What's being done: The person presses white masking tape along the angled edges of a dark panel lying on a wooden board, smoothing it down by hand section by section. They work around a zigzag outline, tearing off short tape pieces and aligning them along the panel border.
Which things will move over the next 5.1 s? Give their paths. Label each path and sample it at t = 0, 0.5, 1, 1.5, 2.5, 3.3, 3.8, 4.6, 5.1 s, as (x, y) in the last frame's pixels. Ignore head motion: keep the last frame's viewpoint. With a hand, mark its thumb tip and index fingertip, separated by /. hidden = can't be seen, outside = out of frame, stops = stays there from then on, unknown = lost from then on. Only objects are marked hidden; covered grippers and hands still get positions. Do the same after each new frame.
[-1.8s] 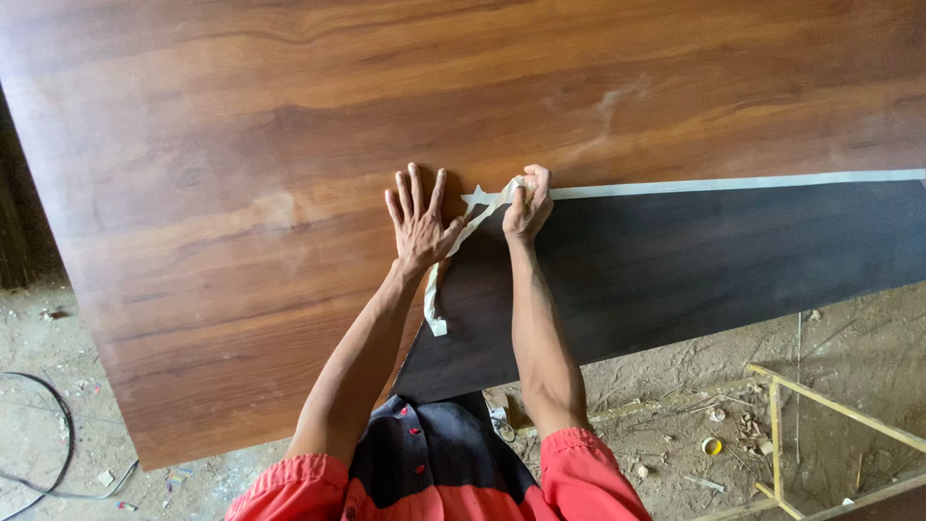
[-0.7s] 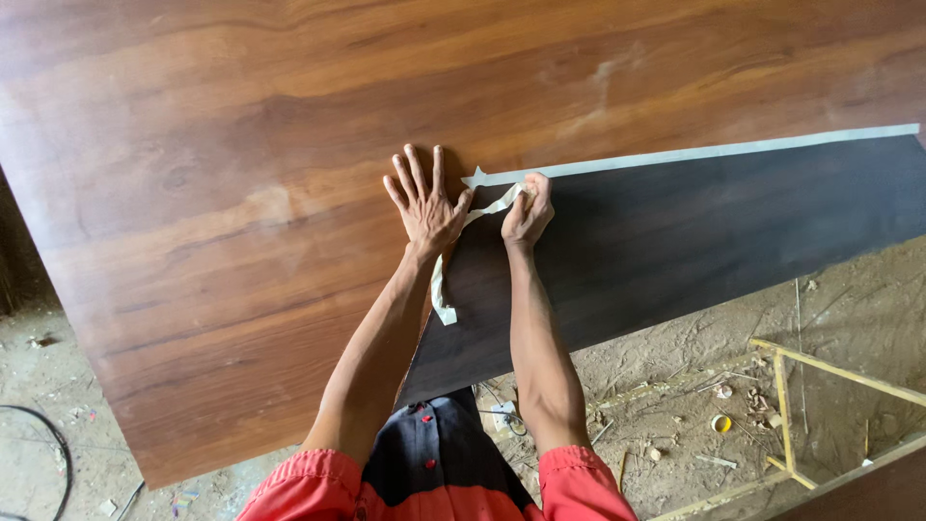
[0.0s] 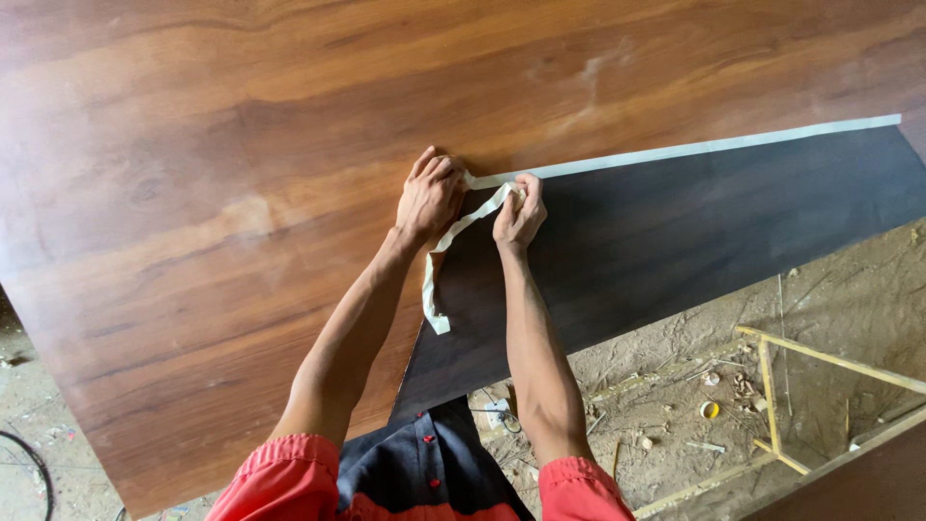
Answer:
crumpled white masking tape: (475, 216) (453, 230) (459, 223) (455, 218) (484, 206) (507, 177) (512, 196) (536, 209) (559, 184)
left hand: (464, 189)/(464, 185) (458, 183)/(461, 175) (449, 179)/(449, 161) (456, 193)/(459, 173) (482, 191)/(488, 177) (457, 173)/(445, 144) (447, 175)/(410, 131) (459, 161)/(421, 118) (468, 163)/(431, 121)
right hand: (510, 189)/(518, 178) (459, 203)/(476, 180) (467, 188)/(468, 186) (461, 185)/(470, 179) (496, 191)/(503, 182) (507, 158)/(508, 166) (519, 178)/(520, 181) (570, 180)/(552, 184) (639, 180)/(614, 162)

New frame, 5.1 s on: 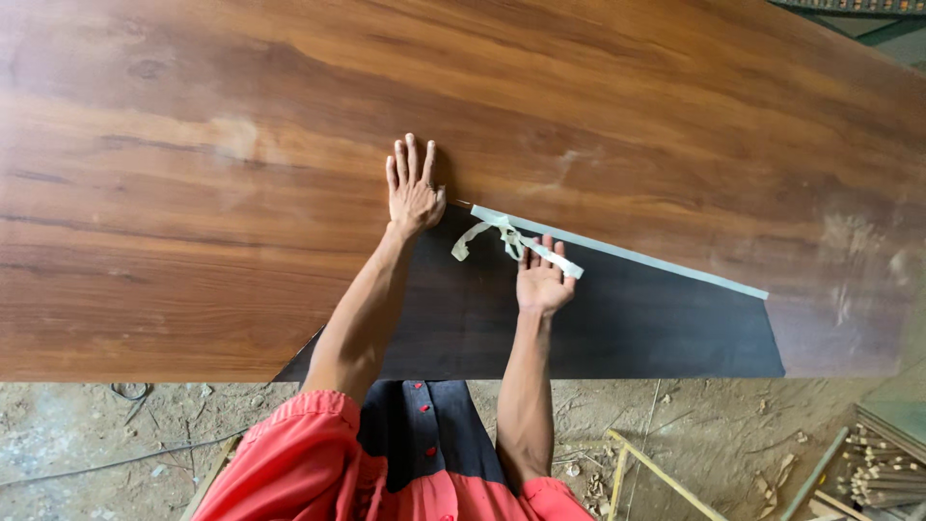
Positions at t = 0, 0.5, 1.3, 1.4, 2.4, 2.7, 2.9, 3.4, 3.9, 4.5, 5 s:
crumpled white masking tape: (512, 239) (495, 225) (480, 237) (480, 235) (497, 240) (479, 238) (491, 226) (501, 233) (530, 247) (506, 235) (506, 232)
left hand: (446, 188)/(430, 139) (442, 183)/(439, 158) (417, 177)/(413, 170) (417, 176)/(413, 169) (427, 173)/(422, 164) (427, 166)/(422, 159) (433, 169)/(423, 160) (432, 189)/(409, 170) (423, 191)/(404, 176) (433, 185)/(414, 173) (433, 187)/(414, 175)
right hand: (575, 263)/(561, 240) (503, 218)/(499, 201) (475, 214)/(460, 202) (474, 210)/(459, 199) (497, 199)/(491, 194) (473, 206)/(486, 202) (478, 198)/(481, 203) (493, 209)/(504, 220) (534, 229)/(536, 233) (493, 209)/(471, 204) (489, 204)/(474, 200)

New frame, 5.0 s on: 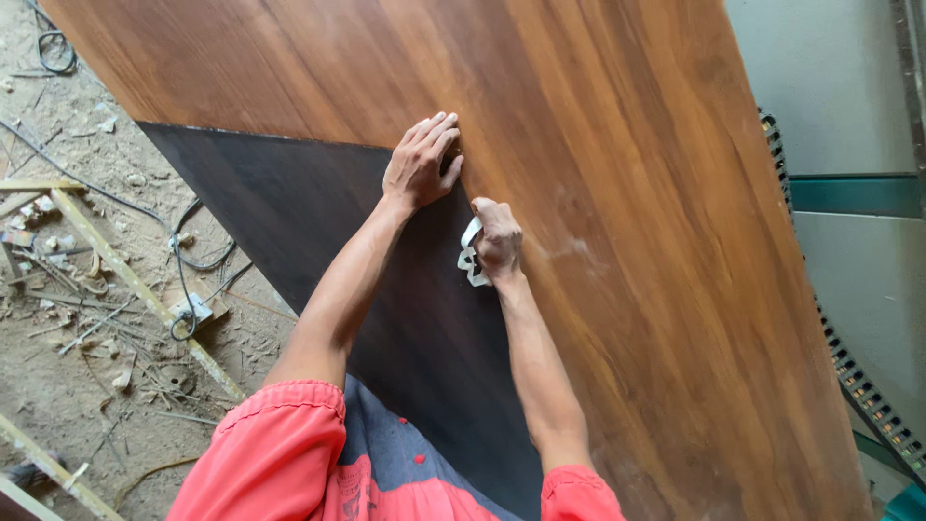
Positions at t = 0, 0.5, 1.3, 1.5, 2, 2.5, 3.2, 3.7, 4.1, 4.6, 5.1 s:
crumpled white masking tape: (472, 253) (482, 245) (476, 252) (487, 266) (485, 273) (514, 305) (502, 287) (516, 322) (518, 347) (521, 360) (533, 377)
left hand: (458, 158)/(454, 132) (455, 152)/(451, 129) (454, 151)/(452, 129) (454, 153)/(452, 131) (456, 150)/(452, 129) (467, 153)/(462, 117) (492, 291)/(480, 250) (485, 287)/(474, 246) (488, 289)/(475, 245) (520, 313)/(483, 271) (522, 326)/(480, 259)
right hand: (483, 219)/(476, 202) (486, 210)/(480, 195) (485, 220)/(480, 215) (493, 236)/(491, 231) (505, 257)/(503, 257) (544, 289)/(538, 287) (501, 260)/(501, 269) (512, 291)/(516, 303) (515, 325)/(513, 331) (521, 335)/(516, 339) (530, 351)/(527, 362)

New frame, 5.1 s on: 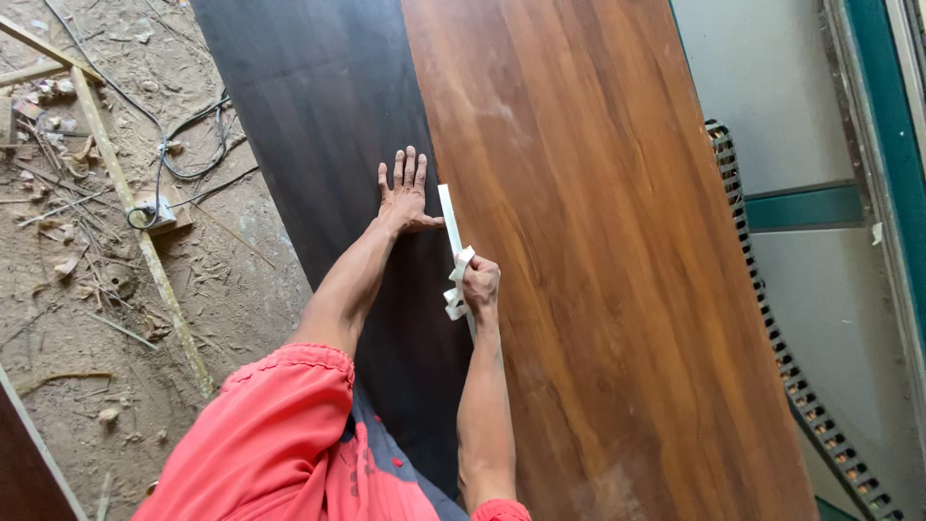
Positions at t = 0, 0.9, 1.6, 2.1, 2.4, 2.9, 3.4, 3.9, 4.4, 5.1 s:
crumpled white masking tape: (457, 282) (461, 221) (453, 229) (442, 236) (452, 252) (463, 283) (463, 296) (452, 302) (454, 319) (468, 356)
left hand: (454, 225)/(423, 145) (448, 217)/(461, 185) (454, 259)/(451, 224) (436, 232)/(434, 219) (438, 222)/(421, 213) (450, 237)/(429, 195) (457, 247)/(453, 210) (454, 256)/(452, 226) (460, 247)/(429, 214) (463, 260)/(452, 237)
right hand: (457, 251)/(455, 268) (475, 187)/(459, 193) (449, 193)/(448, 208) (443, 209)/(443, 225) (455, 223)/(452, 245) (462, 249)/(462, 269) (474, 272)/(468, 287) (462, 280)/(456, 295) (465, 296)/(457, 309) (479, 336)/(471, 347)

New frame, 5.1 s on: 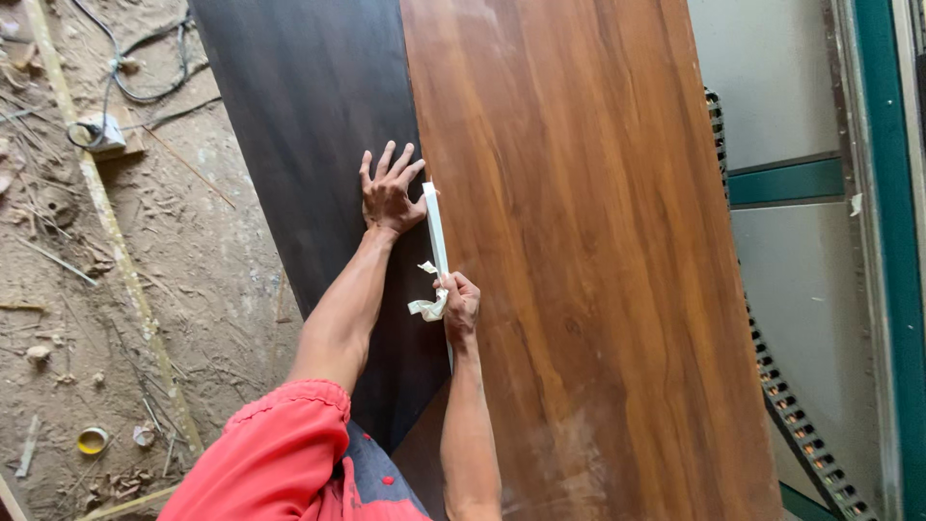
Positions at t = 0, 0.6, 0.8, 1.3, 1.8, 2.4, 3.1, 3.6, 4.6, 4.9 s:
crumpled white masking tape: (433, 297) (498, 251) (501, 264) (484, 268) (455, 293) (456, 287) (474, 301) (480, 306) (471, 311) (443, 287)
left hand: (433, 191)/(423, 164) (437, 210)/(442, 200) (429, 189)/(437, 158) (432, 176)/(463, 98) (422, 196)/(475, 120) (425, 211)/(474, 135) (425, 210)/(474, 134) (430, 212)/(477, 135) (424, 237)/(472, 156) (430, 263)/(453, 180)
right hand: (446, 275)/(437, 288) (530, 236)/(509, 250) (532, 248)/(514, 258) (508, 252)/(498, 270) (487, 292)/(472, 305) (490, 281)/(478, 296) (517, 301)/(497, 298) (518, 300)/(500, 301) (497, 284)/(497, 283) (449, 248)/(451, 261)

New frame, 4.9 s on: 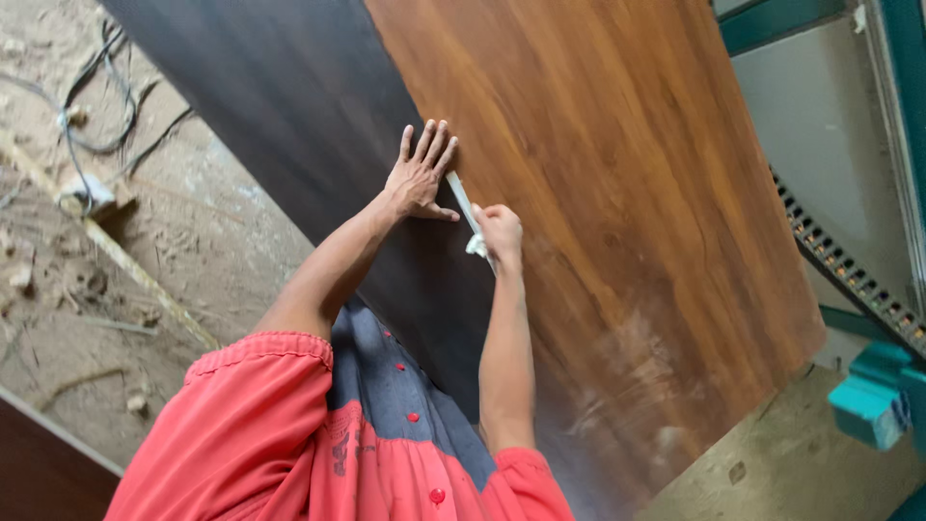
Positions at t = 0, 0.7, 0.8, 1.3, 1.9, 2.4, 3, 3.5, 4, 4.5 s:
crumpled white masking tape: (476, 240) (475, 252) (477, 253) (490, 262) (501, 283) (514, 314) (533, 356) (544, 378) (597, 394) (605, 397)
left hand: (458, 222)/(454, 134) (468, 218)/(431, 144) (470, 215)/(435, 143) (471, 215)/(456, 169) (490, 250)/(468, 199) (488, 244)/(432, 177) (487, 244)/(434, 180) (496, 265)/(478, 225) (491, 297)/(458, 267) (488, 282)/(447, 255)
right hand: (471, 202)/(475, 213) (461, 209)/(469, 241) (464, 212)/(472, 244) (475, 222)/(482, 248) (487, 241)/(491, 267) (502, 276)/(508, 301) (529, 321)/(532, 347) (544, 344)/(543, 368) (607, 389)/(603, 391) (597, 394)/(600, 396)

